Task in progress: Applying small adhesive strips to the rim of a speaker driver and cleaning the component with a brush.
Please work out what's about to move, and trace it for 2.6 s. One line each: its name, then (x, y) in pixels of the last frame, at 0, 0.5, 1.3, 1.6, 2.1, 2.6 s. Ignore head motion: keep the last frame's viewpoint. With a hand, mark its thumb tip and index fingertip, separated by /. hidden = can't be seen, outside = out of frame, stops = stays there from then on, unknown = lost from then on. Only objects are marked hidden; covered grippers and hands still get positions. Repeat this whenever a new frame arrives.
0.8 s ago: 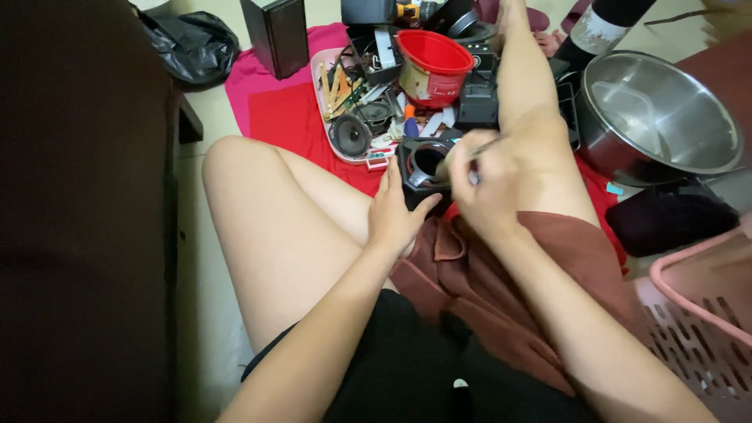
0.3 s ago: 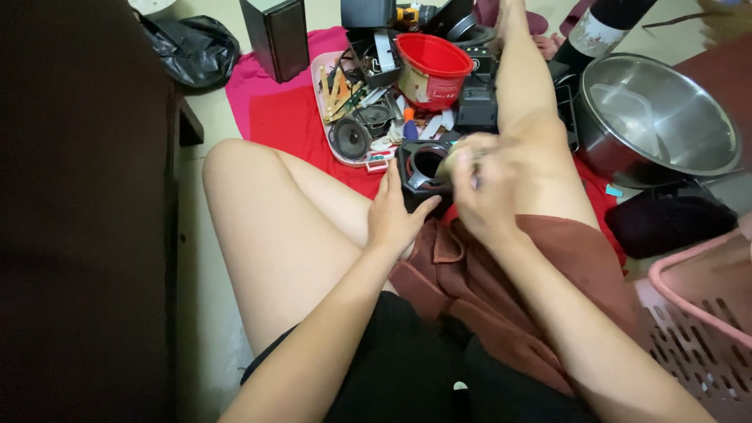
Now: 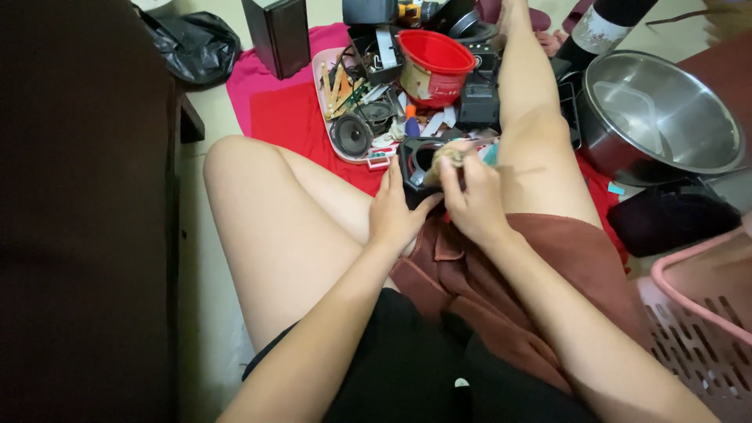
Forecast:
small brush with pale bristles: (444, 162) (449, 157) (428, 170) (442, 184) (449, 176) (421, 155)
left hand: (440, 199)/(394, 157) (439, 198)/(394, 156) (432, 204)/(396, 158) (422, 209)/(394, 156) (430, 206)/(392, 156) (407, 202)/(391, 156)
right hand: (447, 154)/(445, 144) (445, 154)/(442, 148) (414, 181)/(414, 184) (412, 235)/(416, 211) (440, 212)/(429, 205) (420, 195)/(409, 206)

